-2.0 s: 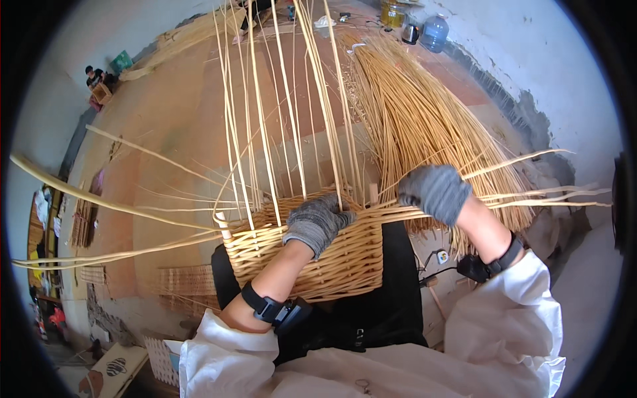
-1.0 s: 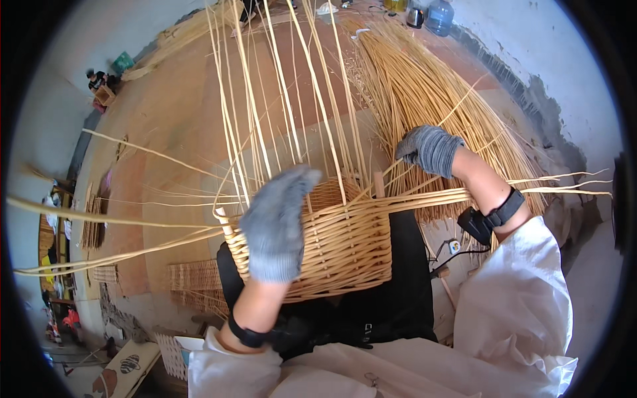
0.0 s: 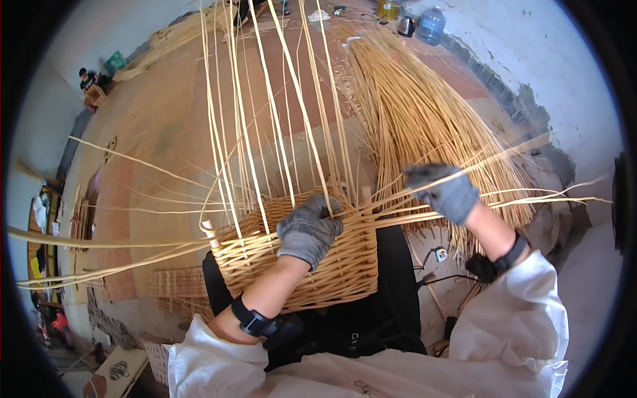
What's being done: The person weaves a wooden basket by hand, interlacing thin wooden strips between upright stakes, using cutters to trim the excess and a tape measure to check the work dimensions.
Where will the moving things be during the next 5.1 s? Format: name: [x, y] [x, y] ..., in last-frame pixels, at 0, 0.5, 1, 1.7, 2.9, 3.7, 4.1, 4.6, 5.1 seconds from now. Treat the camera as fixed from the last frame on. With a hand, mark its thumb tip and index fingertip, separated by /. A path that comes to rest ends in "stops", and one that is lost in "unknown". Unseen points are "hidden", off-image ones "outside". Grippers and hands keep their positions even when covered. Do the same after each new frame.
thin willow weaving strips: [478, 165] [484, 161] [364, 180] [192, 215] [169, 158] hidden hidden hidden hidden
left hand: [337, 225]/[331, 207] [345, 243]/[316, 191] [336, 225]/[323, 198] [282, 215]/[286, 218] [298, 195]/[288, 196] [326, 166]/[311, 177] [344, 188]/[337, 180] [346, 195]/[326, 192] [245, 244]/[232, 237]
right hand: [412, 183]/[407, 177] [427, 192]/[410, 183] [289, 245]/[288, 219] [334, 222]/[338, 213] [349, 204]/[344, 195] [331, 210]/[344, 197] [358, 156]/[361, 152] [384, 215]/[380, 203] [327, 236]/[312, 218]

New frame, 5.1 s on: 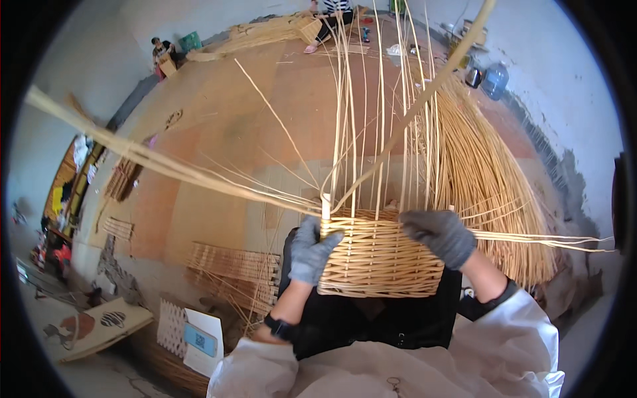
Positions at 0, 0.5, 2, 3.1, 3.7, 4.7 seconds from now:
long willow weaving strip: [189, 175] [366, 153] [465, 176] hidden hidden hidden
left hand: [332, 232]/[321, 223] [350, 218]/[334, 205] [366, 241]/[341, 208] [344, 206]/[341, 203] [375, 199]/[370, 198] [317, 175]/[319, 165]
right hand: [412, 237]/[405, 220] [310, 206]/[321, 204] [411, 195]/[405, 195] [360, 221]/[359, 212] [362, 190]/[356, 181] [339, 211]/[351, 207]

